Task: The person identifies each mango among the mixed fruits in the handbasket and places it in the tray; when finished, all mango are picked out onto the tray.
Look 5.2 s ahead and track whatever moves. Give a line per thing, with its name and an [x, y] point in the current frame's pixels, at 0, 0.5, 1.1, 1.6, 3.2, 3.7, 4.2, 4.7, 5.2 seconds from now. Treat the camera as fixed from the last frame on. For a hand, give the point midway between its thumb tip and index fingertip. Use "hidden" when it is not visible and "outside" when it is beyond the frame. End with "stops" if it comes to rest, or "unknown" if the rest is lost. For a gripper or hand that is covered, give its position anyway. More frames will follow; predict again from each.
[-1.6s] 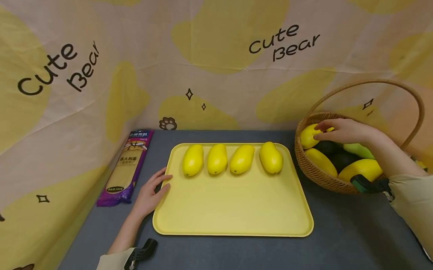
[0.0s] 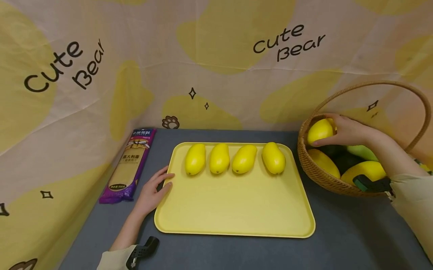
yellow mango: [320, 132] [324, 140] [264, 173] [223, 193] [181, 209] stops
right hand: [317, 128] [327, 136] [264, 171] [220, 192] [176, 208] [177, 207] [187, 201] [213, 195] [248, 188]

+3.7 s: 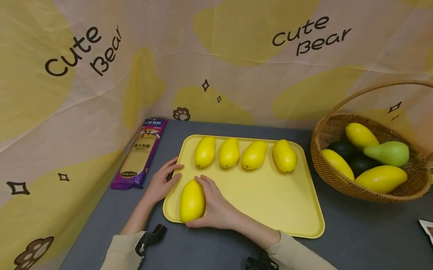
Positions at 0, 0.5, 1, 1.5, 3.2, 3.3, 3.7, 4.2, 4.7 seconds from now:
yellow mango: [381, 179] [381, 179] [381, 179] [381, 179] hidden hidden [376, 173] [364, 171] [359, 168]
right hand: [188, 199] [199, 194] [225, 190] [261, 184] unknown

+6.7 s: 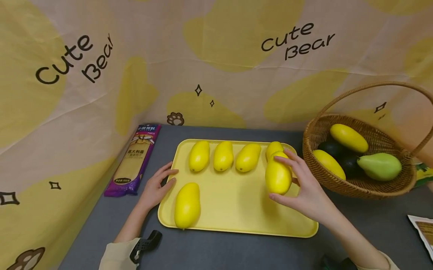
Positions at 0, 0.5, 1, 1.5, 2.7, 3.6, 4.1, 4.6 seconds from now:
yellow mango: [278, 174] [250, 193] [230, 205] [220, 206] [215, 208] stops
right hand: [270, 177] [242, 194] [222, 207] [211, 208] [207, 210] [208, 209] stops

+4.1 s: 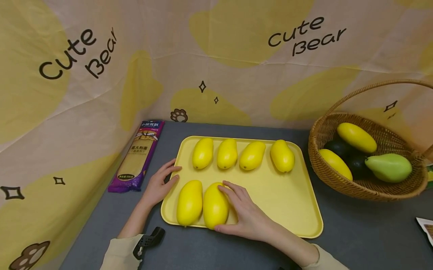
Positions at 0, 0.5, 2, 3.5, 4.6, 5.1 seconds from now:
yellow mango: [357, 137] [357, 137] [357, 137] [354, 136] [355, 135] [300, 163]
right hand: [213, 208] [214, 207] [279, 171] [361, 141] [365, 131] [308, 155]

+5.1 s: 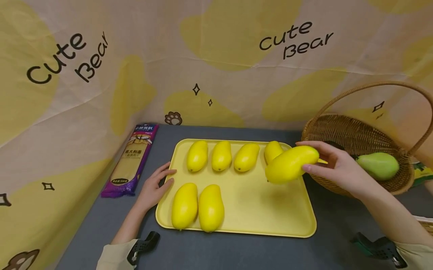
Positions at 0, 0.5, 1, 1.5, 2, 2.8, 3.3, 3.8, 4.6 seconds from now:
yellow mango: [292, 164] [256, 198] [247, 206] [243, 203] [241, 203] [243, 208] stops
right hand: [300, 155] [260, 187] [250, 194] [245, 189] [241, 188] [236, 196] [236, 195] [237, 195] [302, 149]

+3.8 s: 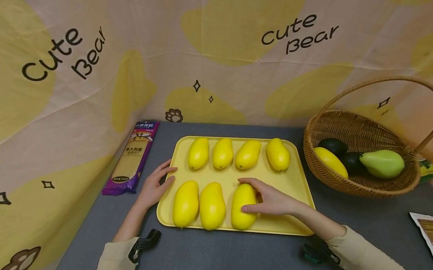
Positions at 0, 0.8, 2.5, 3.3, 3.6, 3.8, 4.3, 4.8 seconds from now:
yellow mango: [331, 162] [331, 162] [332, 164] [338, 143] [346, 137] [342, 140] [300, 170] [290, 191]
right hand: [238, 194] [305, 147] [316, 155] [337, 140] [348, 135] [348, 135] [307, 162] [295, 183]

